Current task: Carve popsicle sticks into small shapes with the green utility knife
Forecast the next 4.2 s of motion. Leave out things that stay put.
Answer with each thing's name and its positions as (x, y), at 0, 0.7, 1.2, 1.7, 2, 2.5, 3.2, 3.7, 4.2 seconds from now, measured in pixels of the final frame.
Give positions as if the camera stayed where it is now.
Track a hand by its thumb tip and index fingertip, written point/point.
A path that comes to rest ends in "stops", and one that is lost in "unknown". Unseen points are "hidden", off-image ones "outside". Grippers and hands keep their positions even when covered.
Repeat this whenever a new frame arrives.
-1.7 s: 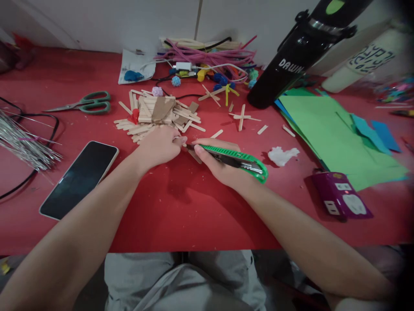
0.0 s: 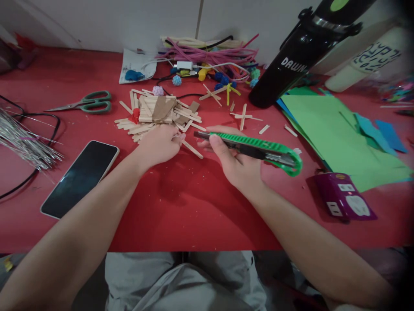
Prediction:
green utility knife: (254, 149) (245, 139) (248, 146) (239, 154) (235, 154) (232, 155) (227, 159) (230, 159) (233, 155)
left hand: (180, 136)/(174, 147) (188, 142)/(180, 151) (185, 140)/(179, 150) stops
right hand: (210, 140)/(204, 134) (213, 132)/(208, 135) (211, 140)/(213, 139) (206, 143)/(203, 140) (204, 144)/(200, 141) (204, 146)/(200, 143) (202, 147)/(200, 146) (201, 147)/(199, 144) (204, 144)/(200, 141)

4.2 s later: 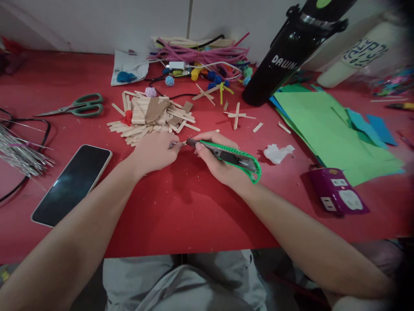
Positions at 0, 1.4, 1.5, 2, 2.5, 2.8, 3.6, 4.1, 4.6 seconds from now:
green utility knife: (227, 155) (226, 153) (226, 153) (227, 153) (225, 154) (221, 157) (226, 152) (223, 154) (219, 158)

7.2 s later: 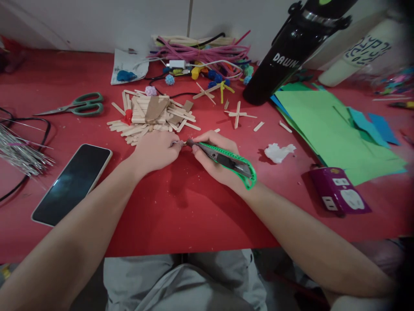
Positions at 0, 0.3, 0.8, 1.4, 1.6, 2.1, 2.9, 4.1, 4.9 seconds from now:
green utility knife: (224, 159) (221, 162) (221, 161) (221, 165) (221, 166) (227, 172) (223, 162) (221, 166) (230, 171)
right hand: (194, 149)/(195, 148) (193, 149)/(193, 149) (192, 148)/(194, 149) (194, 151)/(197, 153) (193, 150)/(197, 153) (194, 154)/(197, 157) (193, 148)/(196, 150) (193, 151)/(196, 154) (195, 154)/(197, 157)

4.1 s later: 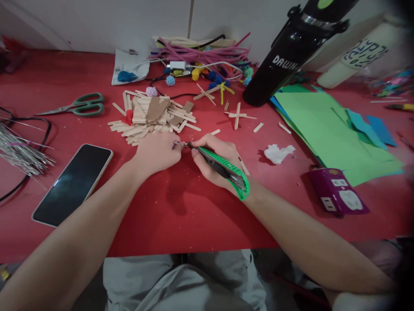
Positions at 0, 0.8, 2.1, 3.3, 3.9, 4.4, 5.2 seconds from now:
green utility knife: (221, 167) (230, 172) (220, 166) (225, 159) (223, 161) (219, 164) (227, 156)
right hand: (194, 152)/(197, 154) (196, 154)/(198, 157) (193, 152)/(195, 152) (197, 148)/(195, 145) (194, 150)/(199, 149) (194, 151)/(200, 151) (197, 147)/(196, 144)

